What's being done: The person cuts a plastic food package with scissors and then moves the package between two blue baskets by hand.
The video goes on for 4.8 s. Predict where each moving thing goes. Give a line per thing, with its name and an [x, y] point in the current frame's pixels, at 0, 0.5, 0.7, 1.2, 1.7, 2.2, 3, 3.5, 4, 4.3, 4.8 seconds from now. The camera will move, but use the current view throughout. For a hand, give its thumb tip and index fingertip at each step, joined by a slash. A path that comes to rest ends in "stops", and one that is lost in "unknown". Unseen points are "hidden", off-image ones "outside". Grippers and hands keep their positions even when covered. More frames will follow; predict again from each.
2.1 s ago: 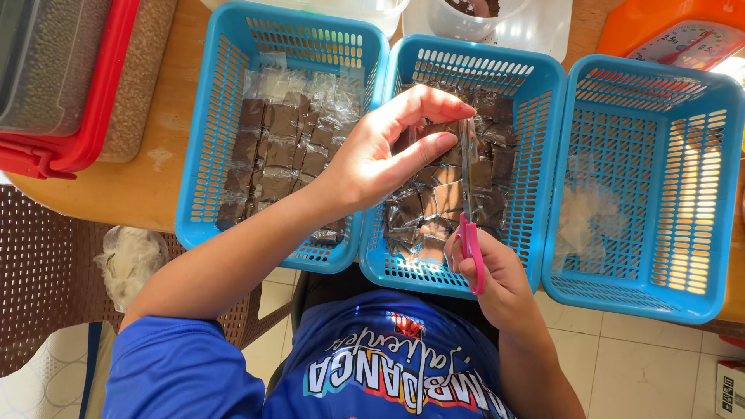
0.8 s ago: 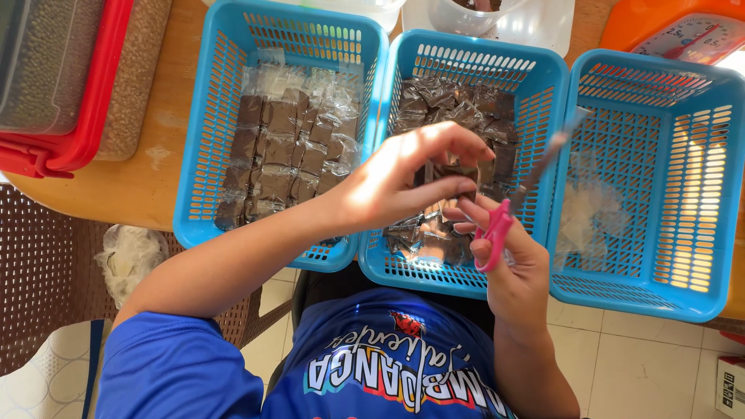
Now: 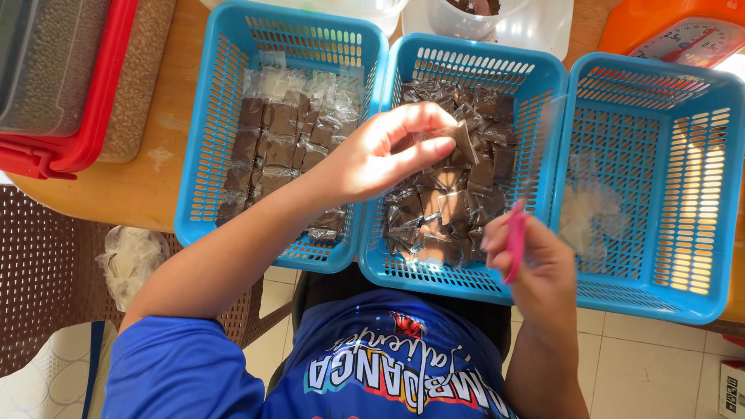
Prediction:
pink-handled scissors: [521, 200] [476, 222] [475, 220] [473, 211] [471, 211] stops
strip of clear plastic packets of brown powder: [461, 142] [453, 135] [454, 139] [449, 142] [444, 142] [442, 141] [458, 140] [450, 137] [442, 138] [448, 143] [442, 148]
left hand: [449, 147]/[460, 145] [445, 138]/[436, 147] [450, 154]/[440, 148] [450, 156]/[446, 147] [450, 157]/[447, 144] [447, 156]/[446, 149] [441, 145]/[436, 141] [439, 144]/[429, 141] stops
right hand: [495, 264]/[488, 251] [496, 301]/[458, 274] [490, 295]/[459, 275] [477, 274]/[463, 273] [471, 272]/[461, 270] [467, 269]/[467, 277] [468, 270]/[469, 280] [460, 264]/[467, 278] [465, 267]/[468, 278] [463, 267]/[466, 279] [462, 262]/[468, 277]

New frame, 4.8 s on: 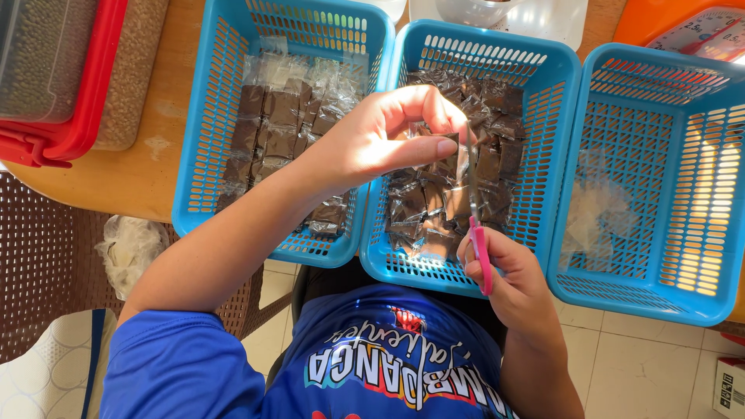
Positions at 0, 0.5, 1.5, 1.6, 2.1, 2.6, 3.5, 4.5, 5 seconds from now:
pink-handled scissors: [474, 209] [539, 193] [477, 213] [479, 210] [481, 205] [480, 204] [477, 205] [472, 205] [512, 192]
strip of clear plastic packets of brown powder: [452, 142] [461, 177] [448, 116] [447, 122] [451, 128] [451, 128] [452, 128] [464, 132] [462, 158]
left hand: [452, 148]/[434, 139] [472, 190]/[482, 168] [449, 122]/[439, 123] [452, 129]/[443, 131] [457, 143]/[446, 135] [457, 144]/[442, 136] [457, 141]/[441, 139] [451, 146]/[429, 138] [459, 167]/[464, 152]
right hand: [467, 259]/[472, 275] [499, 242]/[486, 199] [483, 289]/[461, 266] [484, 285]/[463, 265] [478, 265]/[461, 259] [476, 263]/[464, 259] [473, 262]/[465, 266] [467, 260]/[466, 270] [489, 249]/[466, 243]

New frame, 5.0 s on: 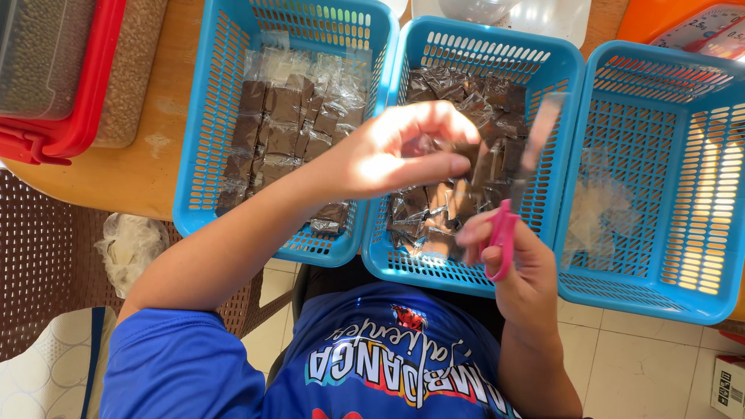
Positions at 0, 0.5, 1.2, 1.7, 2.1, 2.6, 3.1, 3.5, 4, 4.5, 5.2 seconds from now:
pink-handled scissors: [516, 192] [581, 192] [467, 216] [467, 207] [475, 203] [482, 200] [477, 195] [479, 195] [477, 198] stops
strip of clear plastic packets of brown powder: [466, 157] [490, 173] [479, 109] [482, 111] [487, 129] [481, 130] [479, 131] [470, 135] [476, 133] [477, 132] [485, 126]
left hand: [462, 166]/[468, 151] [469, 180]/[467, 171] [448, 117]/[429, 116] [451, 118]/[429, 119] [461, 139]/[455, 135] [463, 137]/[457, 131] [467, 142]/[453, 136] [462, 133]/[471, 133] [458, 130]/[454, 132] stops
right hand: [492, 250]/[468, 243] [522, 241]/[510, 203] [468, 291]/[447, 262] [464, 280]/[448, 259] [472, 265]/[452, 250] [477, 263]/[456, 243] [469, 256]/[452, 239] [472, 256]/[455, 239] [470, 260]/[453, 244] [471, 262]/[452, 245] [470, 256]/[461, 260]

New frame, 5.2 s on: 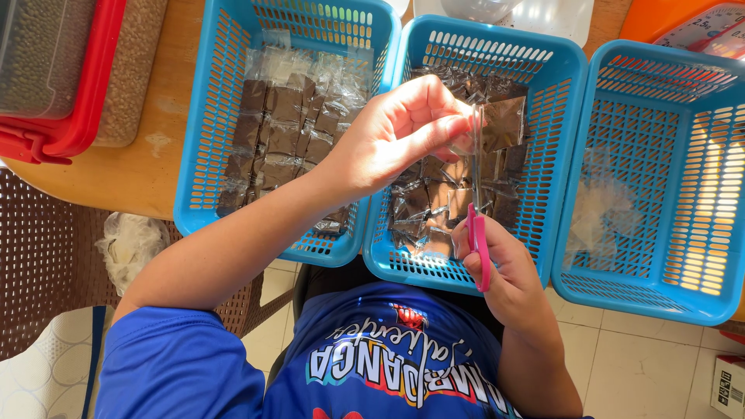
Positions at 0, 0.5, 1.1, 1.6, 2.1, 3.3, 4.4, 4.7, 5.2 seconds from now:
pink-handled scissors: [476, 200] [473, 198] [473, 201] [471, 199] [556, 202] [637, 196] [614, 220] [500, 229] [460, 213]
strip of clear plastic packets of brown powder: [489, 126] [480, 123] [481, 123] [490, 129] [470, 165] hidden hidden hidden hidden
strip of clear plastic packets of brown powder: hidden hidden hidden hidden hidden [270, 158] [418, 115] [436, 99] [458, 111]
left hand: [457, 126]/[458, 129] [458, 125]/[451, 131] [457, 130]/[441, 137] [458, 135]/[441, 139] [476, 169]/[478, 158] [264, 169]/[275, 159] [443, 126]/[434, 122] [437, 95]/[433, 97] [447, 118]/[441, 117]
right hand: [473, 257]/[463, 260] [463, 245]/[466, 262] [467, 254]/[463, 265] [461, 247]/[464, 262] [500, 243]/[478, 219] [632, 234]/[634, 261] [570, 276]/[557, 259] [495, 317]/[464, 266] [465, 282]/[446, 266]

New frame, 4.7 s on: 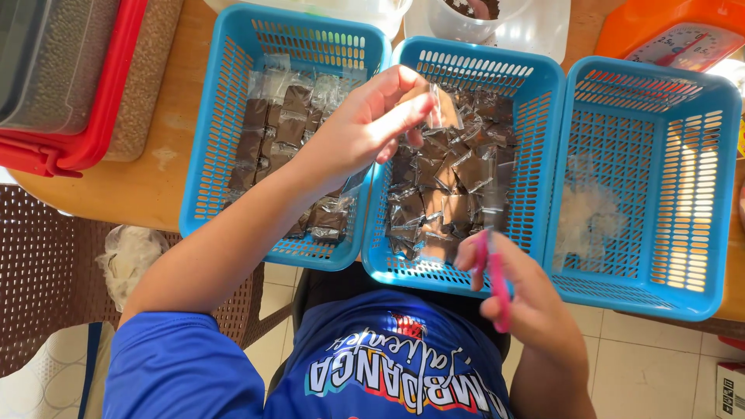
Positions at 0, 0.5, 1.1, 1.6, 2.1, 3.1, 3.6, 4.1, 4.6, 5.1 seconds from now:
pink-handled scissors: [491, 227] [454, 215] [460, 203] [461, 201] [463, 200] [501, 200] [524, 181] [534, 180] [511, 161] [458, 212]
strip of clear plastic packets of brown powder: [428, 109] [448, 119] [456, 134] [457, 132] [460, 133] [438, 183] [449, 200] [455, 184] [434, 151] [430, 122]
left hand: [429, 105]/[425, 108] [439, 126]/[433, 125] [447, 139]/[454, 132] [447, 136]/[455, 131] [452, 140]/[457, 138] [466, 188]/[460, 170] [452, 214]/[445, 202] [447, 195]/[437, 195] [436, 164]/[435, 156] [420, 129]/[415, 134]
right hand: [490, 308]/[459, 265] [460, 277]/[443, 267] [455, 253]/[445, 263] [456, 248]/[450, 264] [455, 246]/[451, 263] [466, 242]/[455, 217] [501, 225]/[487, 203] [505, 221]/[492, 196] [485, 214]/[476, 212] [462, 284]/[450, 264]

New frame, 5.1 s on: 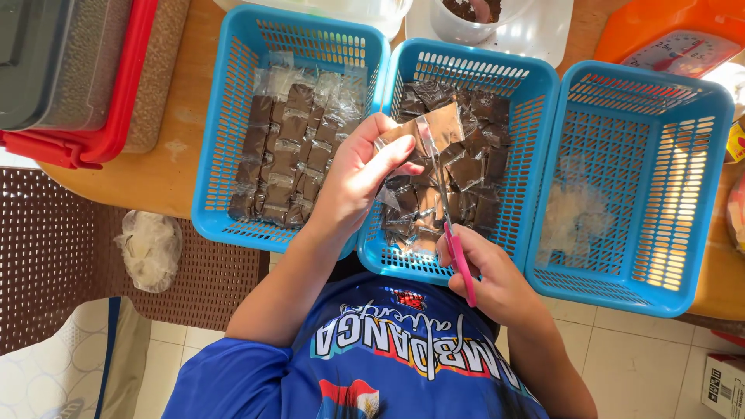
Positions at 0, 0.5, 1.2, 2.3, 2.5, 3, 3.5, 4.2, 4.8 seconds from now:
pink-handled scissors: [447, 214] [447, 209] [447, 209] [446, 210] [446, 211] [469, 201] [528, 189] [453, 221] [445, 212]
strip of clear plastic packets of brown powder: [421, 133] [431, 144] [433, 141] [429, 152] [434, 151] [425, 155] [455, 185] [422, 140] [435, 146]
left hand: [411, 140]/[407, 143] [422, 150]/[420, 151] [422, 150]/[419, 152] [427, 163]/[417, 162] [428, 164]/[416, 164] [435, 167]/[431, 167] [455, 202]/[449, 195] [407, 144]/[402, 138] [416, 146]/[415, 145]
right hand: [446, 282]/[439, 261] [444, 254]/[444, 261] [444, 245]/[447, 261] [442, 247]/[447, 264] [444, 249]/[447, 265] [457, 240]/[449, 251] [497, 231]/[482, 199] [453, 306]/[436, 260] [444, 263]/[438, 260]

